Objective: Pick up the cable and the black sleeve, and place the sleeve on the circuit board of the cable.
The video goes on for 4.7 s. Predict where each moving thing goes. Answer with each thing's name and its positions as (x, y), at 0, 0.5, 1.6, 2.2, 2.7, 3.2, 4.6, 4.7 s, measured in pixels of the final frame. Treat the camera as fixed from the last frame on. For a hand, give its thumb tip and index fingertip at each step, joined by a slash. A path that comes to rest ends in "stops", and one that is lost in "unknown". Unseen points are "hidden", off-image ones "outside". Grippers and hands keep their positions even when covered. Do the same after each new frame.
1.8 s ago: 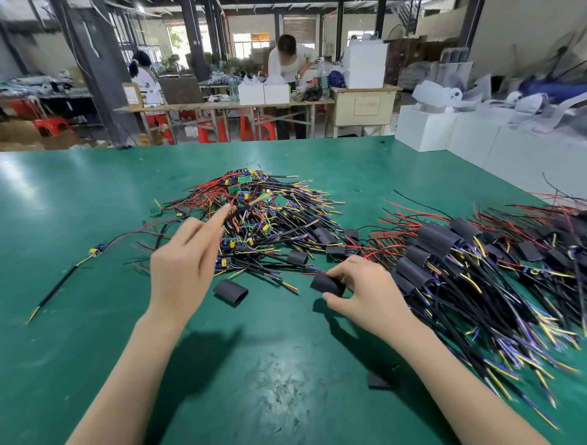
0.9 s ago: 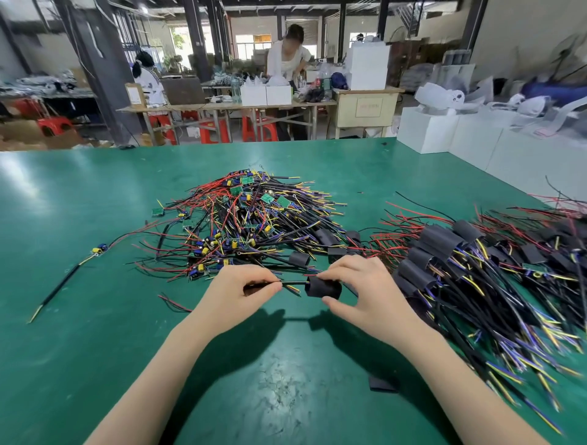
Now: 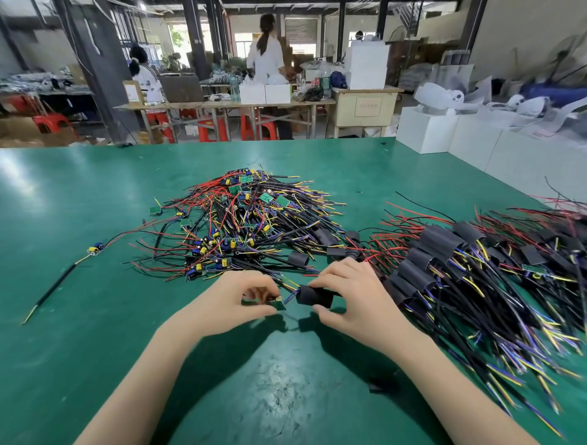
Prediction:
black sleeve: (315, 296) (300, 293) (282, 272) (403, 196) (430, 213) (452, 226) stops
cable with circuit board: (273, 298) (273, 283) (276, 271) (403, 196) (432, 215) (455, 230) stops
cable with circuit board: hidden hidden hidden hidden hidden (223, 264) (217, 257) (216, 244)
left hand: (277, 309)/(277, 299) (273, 287)/(277, 280) (259, 276)/(264, 264) (265, 263)/(271, 252) (248, 262)/(256, 250) (223, 275)/(231, 259) (229, 256)/(228, 259) (219, 245)/(221, 247)
right hand: (313, 308)/(311, 289) (301, 305)/(295, 284) (283, 278)/(278, 274) (394, 199)/(396, 190) (410, 209)/(417, 197) (350, 276)/(338, 269) (341, 293)/(332, 283) (347, 289)/(340, 285)

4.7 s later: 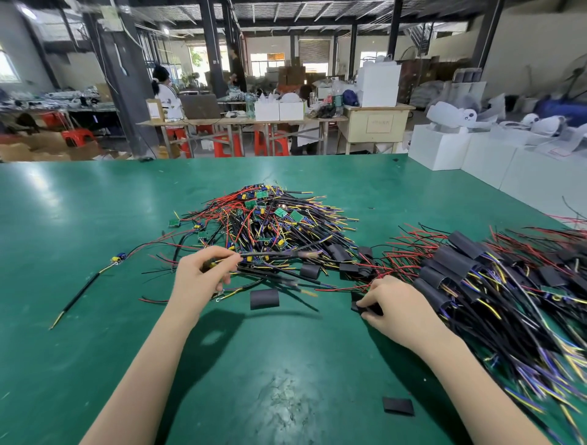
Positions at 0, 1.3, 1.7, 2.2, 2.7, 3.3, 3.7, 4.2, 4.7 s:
black sleeve: (349, 271) (345, 271) (345, 272) (341, 254) (327, 263) (299, 277) (297, 283) (299, 291) (300, 295)
cable with circuit board: (234, 258) (232, 268) (235, 268) (233, 267) (240, 268) (266, 283) (278, 284) (280, 288) (283, 294)
left hand: (236, 258)/(238, 261) (238, 265)/(240, 272) (239, 266)/(243, 271) (239, 264)/(243, 270) (245, 266)/(249, 272) (267, 300)/(273, 270) (272, 283)/(280, 267) (275, 280)/(275, 282) (280, 286)/(282, 288)
right hand: (360, 306)/(353, 301) (351, 267)/(349, 264) (345, 276)/(350, 270) (342, 263)/(340, 253) (331, 274)/(321, 257) (300, 283)/(292, 269) (300, 287)/(293, 273) (301, 297)/(295, 278) (299, 306)/(296, 284)

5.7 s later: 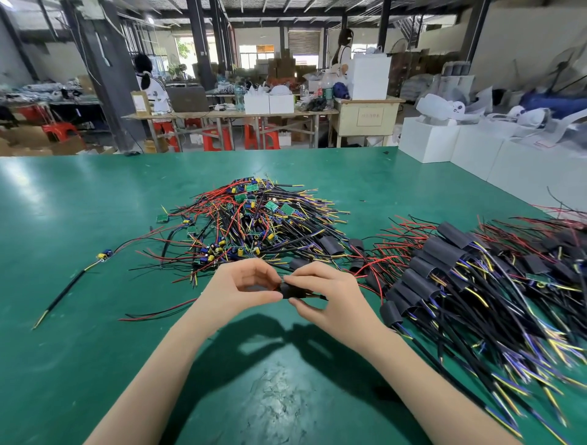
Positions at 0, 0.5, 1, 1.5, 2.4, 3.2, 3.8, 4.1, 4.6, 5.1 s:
black sleeve: (293, 291) (293, 291) (460, 218) hidden hidden hidden hidden hidden hidden hidden
cable with circuit board: (286, 291) (288, 291) (462, 220) hidden hidden hidden hidden hidden hidden hidden
black sleeve: (331, 245) (331, 245) (331, 245) (331, 245) (329, 241) (321, 262) (328, 268) (328, 270) (342, 256) (340, 255)
cable with circuit board: hidden hidden hidden hidden hidden (231, 264) (234, 266) (238, 264) (248, 269) (246, 238)
left hand: (281, 298)/(278, 283) (283, 303)/(279, 285) (235, 257)/(240, 254) (232, 266)/(236, 261) (245, 276)/(242, 256) (239, 275)/(234, 262) (230, 268)/(230, 271) (234, 265)/(237, 271) (251, 279)/(256, 274) (237, 242)/(245, 236)
right hand: (293, 296)/(285, 278) (291, 296)/(285, 280) (457, 221)/(461, 211) (358, 251)/(358, 251) (330, 249)/(341, 247) (323, 275)/(322, 251) (330, 279)/(327, 257) (331, 282)/(327, 259) (345, 270)/(342, 248) (346, 267)/(341, 246)

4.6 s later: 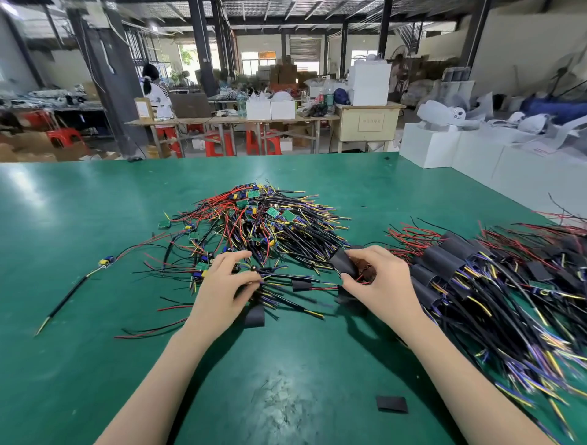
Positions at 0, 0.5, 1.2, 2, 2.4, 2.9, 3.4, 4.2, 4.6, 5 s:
black sleeve: (344, 263) (342, 262) (340, 266) (336, 268) (345, 265) (334, 275) (313, 286) (308, 292) (306, 293) (303, 293)
cable with circuit board: (249, 275) (248, 245) (243, 248) (252, 251) (256, 251) (250, 258) (283, 292) stops
left hand: (253, 285)/(258, 281) (239, 250)/(247, 243) (236, 253)/(242, 250) (245, 254)/(256, 251) (247, 252)/(258, 249) (247, 260)/(254, 260) (291, 299)/(294, 275) (285, 292)/(295, 274) (284, 297)/(285, 283) (280, 292)/(285, 281)
right hand: (346, 277)/(344, 255) (348, 275)/(342, 254) (345, 277)/(336, 255) (341, 282)/(334, 259) (347, 279)/(343, 259) (339, 288)/(330, 266) (321, 297)/(311, 277) (313, 303)/(304, 281) (313, 303)/(302, 284) (309, 303)/(299, 283)

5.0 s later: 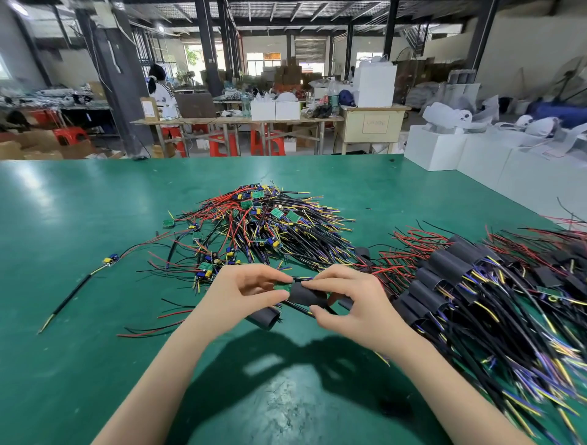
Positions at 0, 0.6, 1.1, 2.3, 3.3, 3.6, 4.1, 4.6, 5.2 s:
cable with circuit board: (287, 289) (296, 291) (303, 300) hidden hidden hidden hidden hidden hidden
black sleeve: (361, 253) (361, 253) (361, 253) (358, 257) (368, 229) (372, 228) (327, 298) (331, 301) (337, 282)
cable with circuit board: hidden hidden hidden (225, 277) (218, 275) (206, 260) (172, 240) (247, 269) (254, 275)
left hand: (284, 293)/(289, 283) (283, 295)/(287, 280) (288, 306)/(287, 295) (223, 285)/(226, 272) (220, 283)/(221, 278) (204, 274)/(207, 265) (174, 246)/(169, 243) (249, 271)/(252, 272) (256, 276)/(258, 276)
right hand: (313, 305)/(303, 284) (312, 298)/(303, 278) (308, 312)/(302, 293) (353, 254)/(352, 256) (358, 233)/(360, 228) (365, 232)/(363, 229) (324, 308)/(320, 292) (325, 309)/(324, 290) (332, 293)/(333, 271)

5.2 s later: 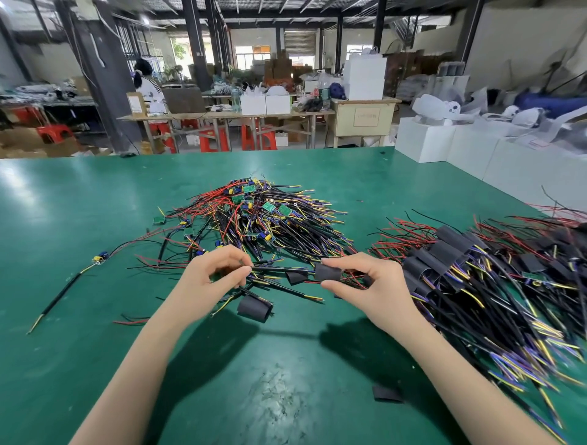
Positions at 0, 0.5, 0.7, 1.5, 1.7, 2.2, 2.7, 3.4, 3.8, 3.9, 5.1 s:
black sleeve: (328, 273) (318, 292) (316, 292) (291, 272) (293, 277) (301, 286) (304, 285) (297, 280) (299, 283) (300, 283) (293, 286)
cable with circuit board: (246, 268) (275, 306) (270, 297) (271, 273) (274, 272) (282, 283) (280, 282) (276, 274) (278, 277) (279, 278) (285, 283)
left hand: (248, 269)/(250, 269) (282, 305)/(292, 278) (277, 302)/(280, 296) (266, 274)/(266, 267) (272, 272)/(268, 268) (279, 275)/(278, 272) (273, 275)/(283, 282) (268, 270)/(275, 269) (270, 274)/(278, 269) (270, 275)/(278, 272) (275, 273)/(281, 277)
right hand: (324, 284)/(325, 262) (315, 302)/(314, 284) (313, 301)/(312, 283) (286, 281)/(285, 261) (289, 282)/(282, 275) (302, 288)/(291, 284) (298, 296)/(295, 275) (295, 288)/(294, 265) (294, 292)/(293, 269) (295, 291)/(294, 269) (288, 296)/(289, 273)

